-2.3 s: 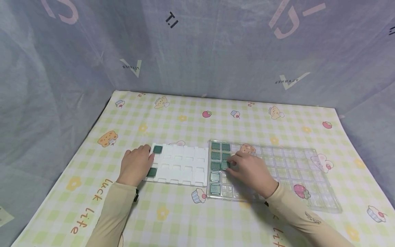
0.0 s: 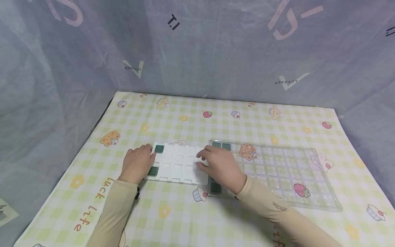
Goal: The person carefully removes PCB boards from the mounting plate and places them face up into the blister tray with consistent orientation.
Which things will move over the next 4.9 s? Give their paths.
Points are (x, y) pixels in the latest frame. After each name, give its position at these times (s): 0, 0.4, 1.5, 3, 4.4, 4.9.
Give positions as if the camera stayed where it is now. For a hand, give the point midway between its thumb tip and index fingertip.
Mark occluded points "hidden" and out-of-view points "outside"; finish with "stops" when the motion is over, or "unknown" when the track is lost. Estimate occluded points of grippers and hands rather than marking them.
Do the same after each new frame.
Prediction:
small green square PCB: (153, 171) (153, 171) (152, 171) (158, 173) (196, 173) (204, 176)
right hand: (199, 162) (175, 165) (156, 174) (163, 174) (200, 174) (209, 177)

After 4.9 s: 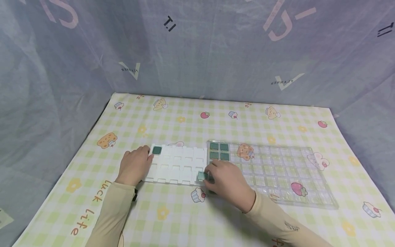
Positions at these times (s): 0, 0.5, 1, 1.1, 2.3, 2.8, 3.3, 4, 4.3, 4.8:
small green square PCB: (202, 176) (210, 176) (218, 178) (219, 178) (225, 177) (225, 177) (225, 178) (225, 177) (225, 177) hidden
right hand: (207, 178) (214, 179) (223, 179) (224, 179) (230, 180) (229, 180) (229, 180) (229, 180) (226, 178) (218, 170)

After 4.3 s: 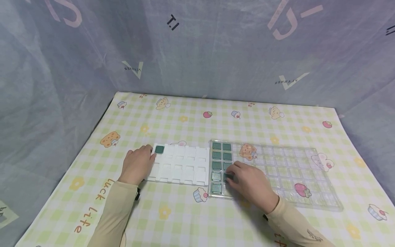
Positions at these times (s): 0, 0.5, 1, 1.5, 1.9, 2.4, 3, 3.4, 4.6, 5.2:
small green square PCB: (159, 149) (159, 149) (159, 149) (159, 149) (159, 149) (159, 149) (159, 149) (159, 149) (160, 149) (167, 151)
right hand: (228, 178) (221, 170) (209, 157) (196, 147) (184, 145) (169, 145) (163, 151) (162, 151) (165, 152) (170, 153)

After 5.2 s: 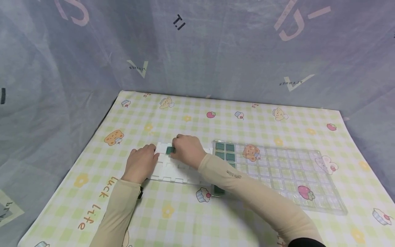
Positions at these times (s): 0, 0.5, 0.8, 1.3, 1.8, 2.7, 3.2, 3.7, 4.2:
small green square PCB: (170, 150) (176, 153) (179, 155) (187, 158) (196, 163) (215, 173) (221, 178) (226, 184) (230, 188)
right hand: (174, 153) (179, 154) (183, 156) (191, 160) (201, 165) (219, 176) (225, 181) (231, 187) (235, 192)

